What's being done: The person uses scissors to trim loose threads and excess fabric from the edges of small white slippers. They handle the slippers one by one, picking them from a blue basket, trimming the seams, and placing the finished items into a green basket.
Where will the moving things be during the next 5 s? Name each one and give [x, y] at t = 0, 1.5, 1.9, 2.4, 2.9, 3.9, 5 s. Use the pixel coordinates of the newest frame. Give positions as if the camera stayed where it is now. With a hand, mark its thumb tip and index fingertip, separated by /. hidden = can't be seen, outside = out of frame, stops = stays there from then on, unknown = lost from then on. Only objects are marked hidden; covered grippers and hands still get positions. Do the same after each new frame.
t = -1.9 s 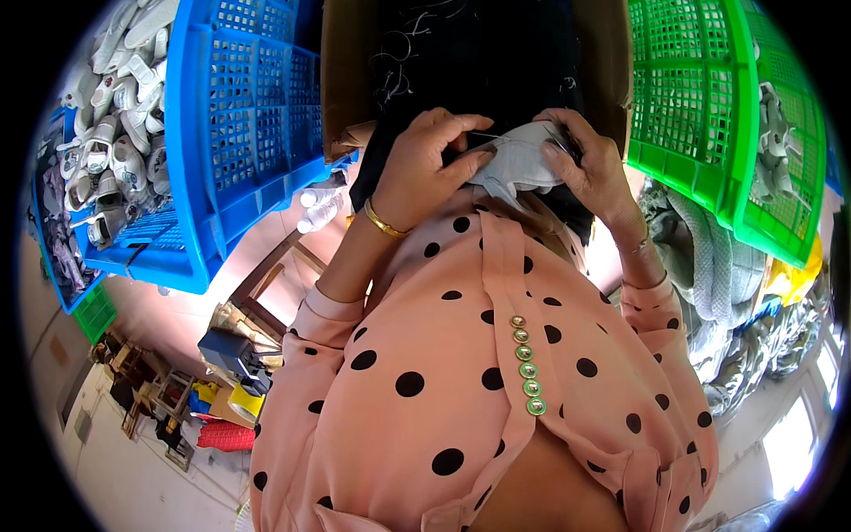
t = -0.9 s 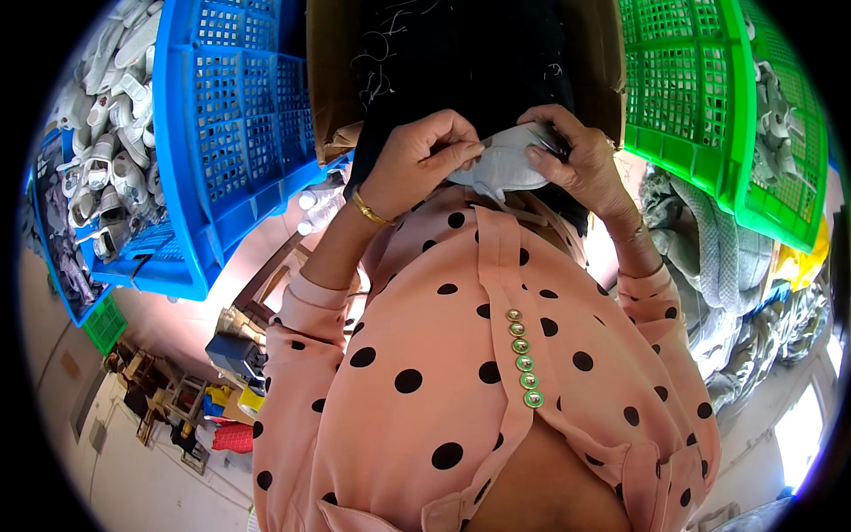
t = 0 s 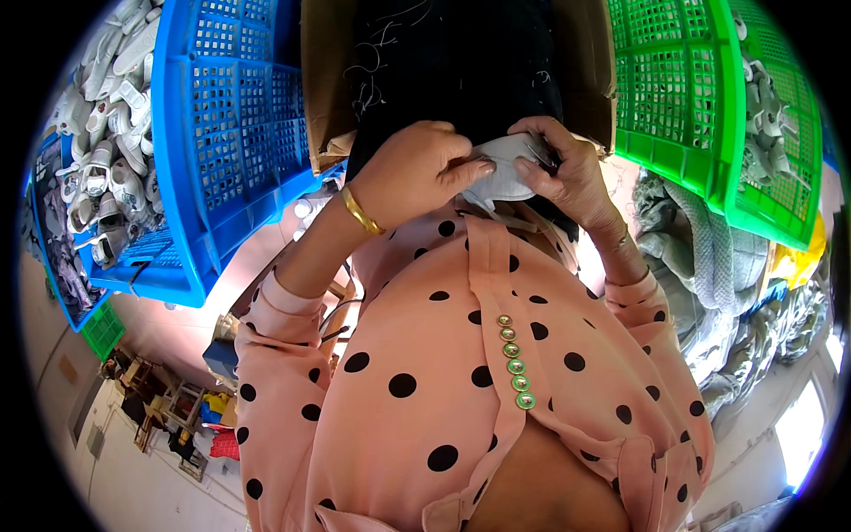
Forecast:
small white slipper with strap: [505, 170] [487, 175] [503, 172] [498, 172] [492, 182] [504, 179] [498, 143]
small thread scissors: [540, 149] [517, 130] [553, 184] [511, 181] [506, 186] [539, 195] [579, 81]
left hand: [482, 156]/[456, 162] [456, 186]/[463, 147] [472, 198]/[480, 182] [458, 171]/[459, 166] [454, 179]/[456, 175] [478, 210]/[500, 162] [476, 83]/[483, 58]
right hand: [515, 163]/[519, 127] [511, 142]/[548, 139] [524, 199]/[553, 187] [489, 198]/[495, 197] [505, 202]/[548, 185] [524, 207]/[537, 201] [544, 116]/[624, 109]

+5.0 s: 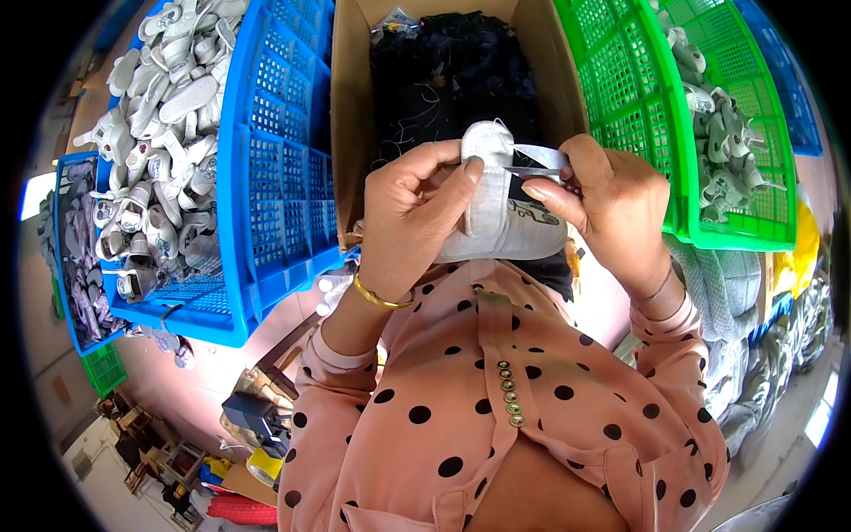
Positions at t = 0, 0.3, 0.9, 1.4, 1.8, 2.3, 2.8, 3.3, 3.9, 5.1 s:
small thread scissors: [545, 162] [544, 162] [542, 164] [564, 139] [578, 85] [529, 158] [531, 157] [528, 159] [516, 166] [529, 151]
left hand: [478, 173]/[481, 154] [477, 176]/[479, 159] [481, 183]/[485, 159] [485, 187]/[489, 168] [475, 180]/[477, 166] [462, 158]/[462, 142] [471, 166]/[470, 149] [468, 172]/[468, 156] [473, 172]/[470, 160] [462, 167]/[460, 157]
right hand: [524, 191]/[579, 176] [529, 186]/[588, 181] [530, 185]/[588, 185] [525, 174]/[558, 146] [549, 98]/[568, 96] [522, 184]/[568, 163] [521, 182]/[582, 178] [518, 182]/[571, 172] [519, 146]/[533, 114] [524, 174]/[564, 148]

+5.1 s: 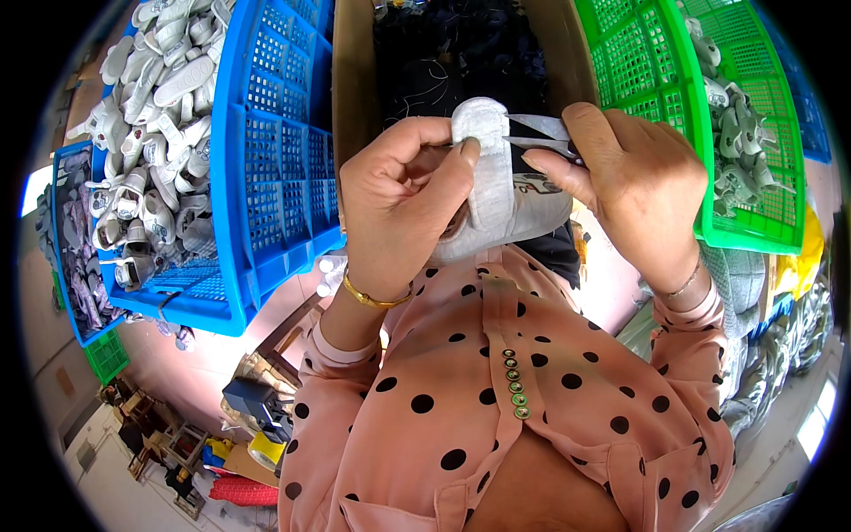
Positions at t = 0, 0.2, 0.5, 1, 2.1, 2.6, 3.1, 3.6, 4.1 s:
small white slipper with strap: [495, 202] [500, 209] [497, 212] [501, 212] [509, 208] [507, 206] [532, 171] [526, 171] [480, 142]
small thread scissors: [548, 136] [541, 136] [561, 126] [549, 144] [561, 152] [587, 114] [585, 102] [584, 90] [609, 122]
left hand: [476, 151]/[474, 139] [479, 155]/[479, 143] [472, 147]/[472, 136] [483, 156]/[483, 144] [487, 154]/[487, 142] [493, 152]/[492, 139] [516, 160]/[515, 128] [500, 158]/[499, 150] [463, 115]/[464, 110]
right hand: [542, 160]/[586, 135] [523, 157]/[569, 140] [541, 155]/[579, 144] [547, 168]/[606, 164] [555, 180]/[610, 165] [565, 150]/[585, 134] [541, 115]/[549, 143] [539, 101]/[545, 134] [572, 110]/[572, 113]

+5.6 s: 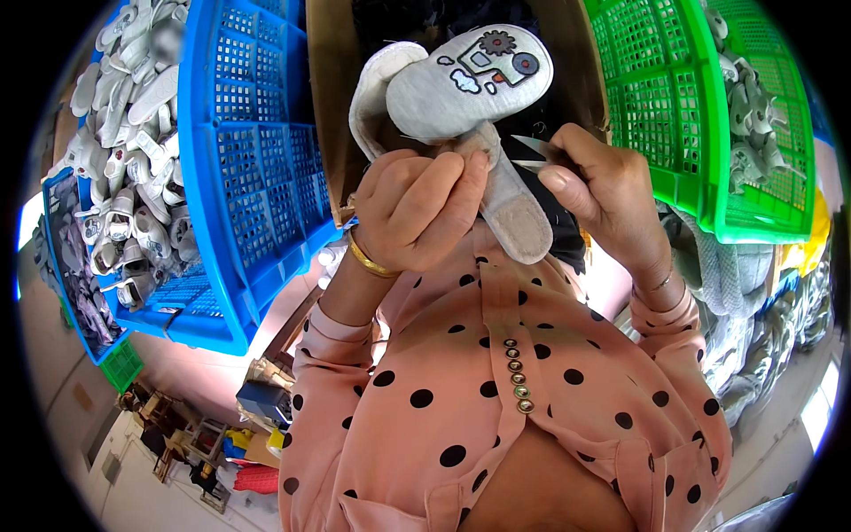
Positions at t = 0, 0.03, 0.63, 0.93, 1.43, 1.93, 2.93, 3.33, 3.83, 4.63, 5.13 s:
small white slipper with strap: [459, 109] [460, 108] [458, 105] [455, 105] [455, 106] [440, 104] [499, 211] [504, 209] [504, 204] [495, 217] [499, 251]
small thread scissors: [543, 154] [541, 152] [526, 148] [524, 148] [536, 126] [558, 153] [561, 112] [555, 120] [560, 113] [529, 119] [539, 130]
left hand: [470, 171]/[482, 157] [471, 171]/[483, 157] [471, 170]/[486, 157] [468, 169]/[483, 156] [467, 171]/[484, 158] [457, 152]/[471, 136] [486, 143]/[487, 132] [482, 135]/[483, 127] [482, 138]/[484, 126] [464, 144]/[472, 157] [475, 183]/[483, 187]
right hand: [528, 178]/[556, 161] [526, 178]/[556, 162] [511, 175]/[559, 157] [511, 172]/[559, 162] [533, 144]/[562, 167] [532, 200]/[523, 185] [530, 144]/[581, 118] [542, 154]/[590, 122] [540, 145]/[591, 111] [495, 145]/[553, 133] [504, 160]/[555, 140]

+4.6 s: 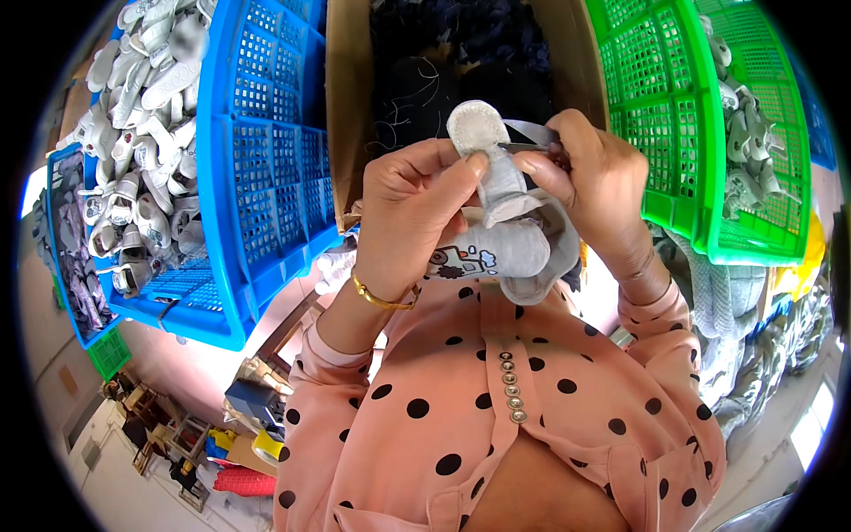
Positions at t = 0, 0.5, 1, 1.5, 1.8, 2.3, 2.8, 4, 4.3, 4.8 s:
small white slipper with strap: [503, 229] [503, 262] [502, 260] [505, 259] [496, 247] [492, 242] [500, 252] [496, 267] [499, 267] [494, 282]
small thread scissors: [539, 140] [548, 150] [537, 172] [533, 180] [568, 144] [533, 195] [535, 197] [538, 214] [538, 217] [536, 232]
left hand: [478, 159]/[485, 171] [484, 197]/[491, 201] [484, 188]/[490, 181] [484, 192]/[490, 188] [487, 189]/[491, 184] [487, 165]/[492, 160] [492, 225]/[483, 212] [471, 233]/[473, 220] [475, 220]/[472, 215] [479, 261]/[473, 258]
right hand: [507, 161]/[560, 154] [515, 176]/[561, 161] [522, 198]/[576, 179] [527, 196]/[575, 188] [535, 178]/[558, 149] [502, 220]/[518, 207] [509, 210]/[506, 209] [506, 225]/[501, 228] [506, 228]/[501, 229] [506, 239]/[526, 222]

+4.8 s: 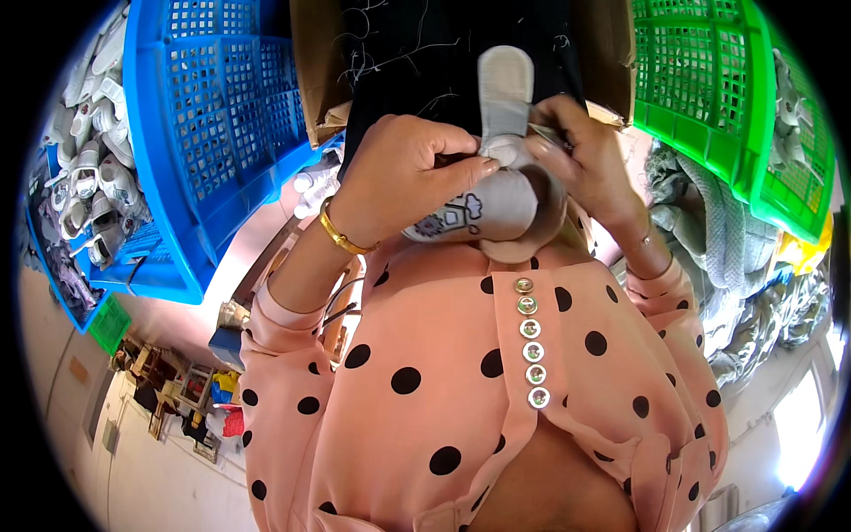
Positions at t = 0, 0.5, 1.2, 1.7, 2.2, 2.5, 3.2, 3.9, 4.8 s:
small white slipper with strap: [497, 197] [496, 207] [504, 213] [496, 199] [482, 192] [507, 156] [481, 137] [493, 144] [471, 65]
small thread scissors: [552, 137] [521, 149] [517, 159] [566, 147] [542, 141] [536, 95] [525, 86] [536, 147] [536, 112]
left hand: [478, 170]/[470, 167] [489, 172]/[478, 165] [492, 177]/[489, 174] [485, 172]/[481, 166] [484, 155]/[483, 131] [484, 147]/[503, 117] [343, 43]/[331, 25] [469, 182]/[499, 165] [495, 84]/[485, 80]
right hand: [514, 143]/[539, 125] [522, 173]/[572, 158] [530, 181]/[574, 166] [542, 162]/[537, 148] [511, 155]/[519, 142] [517, 112]/[533, 111] [500, 97]/[514, 94] [532, 158]/[540, 124] [518, 116]/[533, 92]

